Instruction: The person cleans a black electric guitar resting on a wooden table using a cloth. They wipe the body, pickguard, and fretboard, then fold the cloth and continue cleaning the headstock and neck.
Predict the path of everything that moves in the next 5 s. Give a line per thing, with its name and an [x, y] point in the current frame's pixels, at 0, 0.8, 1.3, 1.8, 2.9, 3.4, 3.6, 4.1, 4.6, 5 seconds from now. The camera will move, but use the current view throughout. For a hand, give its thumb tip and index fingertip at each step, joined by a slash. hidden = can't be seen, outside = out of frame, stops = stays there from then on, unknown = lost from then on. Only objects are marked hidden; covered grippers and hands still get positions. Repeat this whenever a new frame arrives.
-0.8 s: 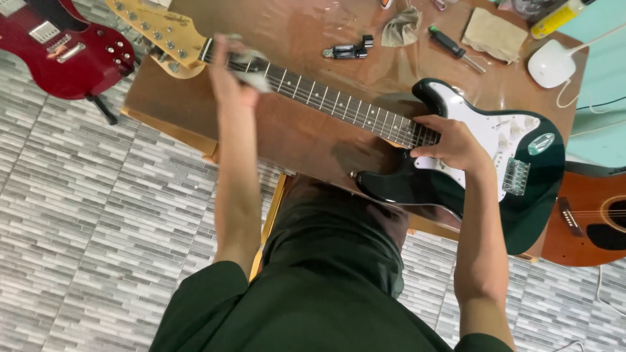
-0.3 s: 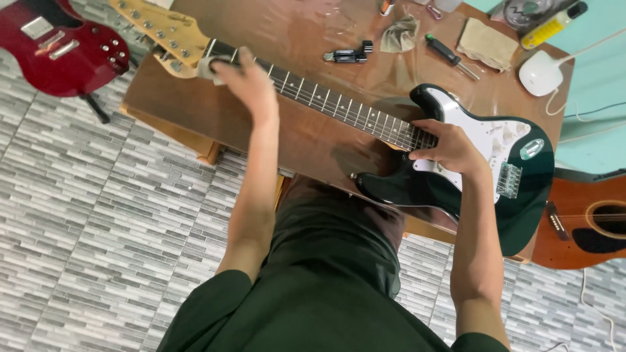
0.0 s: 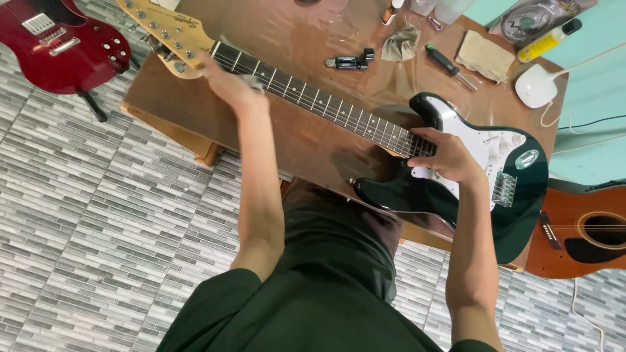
grey cleaning cloth: [246, 82] [210, 73] [297, 77] [303, 75] [308, 126] [235, 94] [212, 71] [281, 89] [382, 153] [377, 147]
left hand: [201, 54]/[197, 54] [244, 46]/[207, 59] [278, 69]/[268, 80] [294, 81]/[298, 75] [306, 151]/[310, 131] [268, 93]/[266, 72] [260, 67]/[256, 47] [334, 120]/[334, 100] [386, 159]/[379, 141] [374, 152]/[371, 130]
right hand: [408, 162]/[412, 132] [409, 162]/[414, 131] [408, 162]/[413, 131] [412, 160]/[417, 127] [304, 154]/[303, 146] [376, 146]/[399, 120] [372, 144]/[398, 118] [385, 155]/[396, 125] [403, 159]/[412, 127] [405, 159]/[417, 126]

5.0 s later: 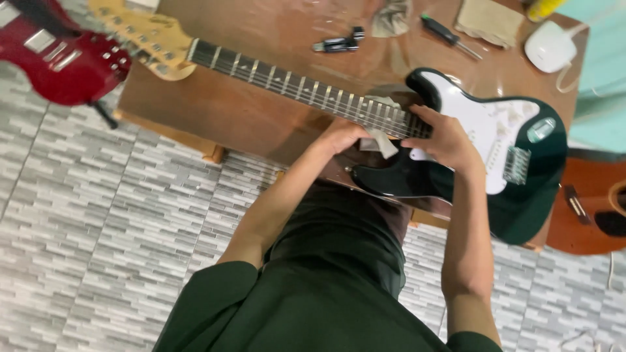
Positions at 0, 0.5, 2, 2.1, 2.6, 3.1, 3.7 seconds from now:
grey cleaning cloth: [378, 133] [196, 50] [355, 135] [364, 146] [364, 137] [499, 138] [423, 75]
left hand: [375, 139]/[370, 116] [182, 58]/[198, 43] [360, 149]/[366, 144] [365, 150]/[370, 144] [367, 149]/[374, 138] [402, 183]/[419, 166] [316, 124]/[320, 122]
right hand: [403, 145]/[414, 108] [404, 147]/[413, 114] [427, 136]/[418, 109] [426, 135]/[418, 109] [424, 132]/[420, 109] [505, 125]/[495, 118] [438, 76]/[424, 58]

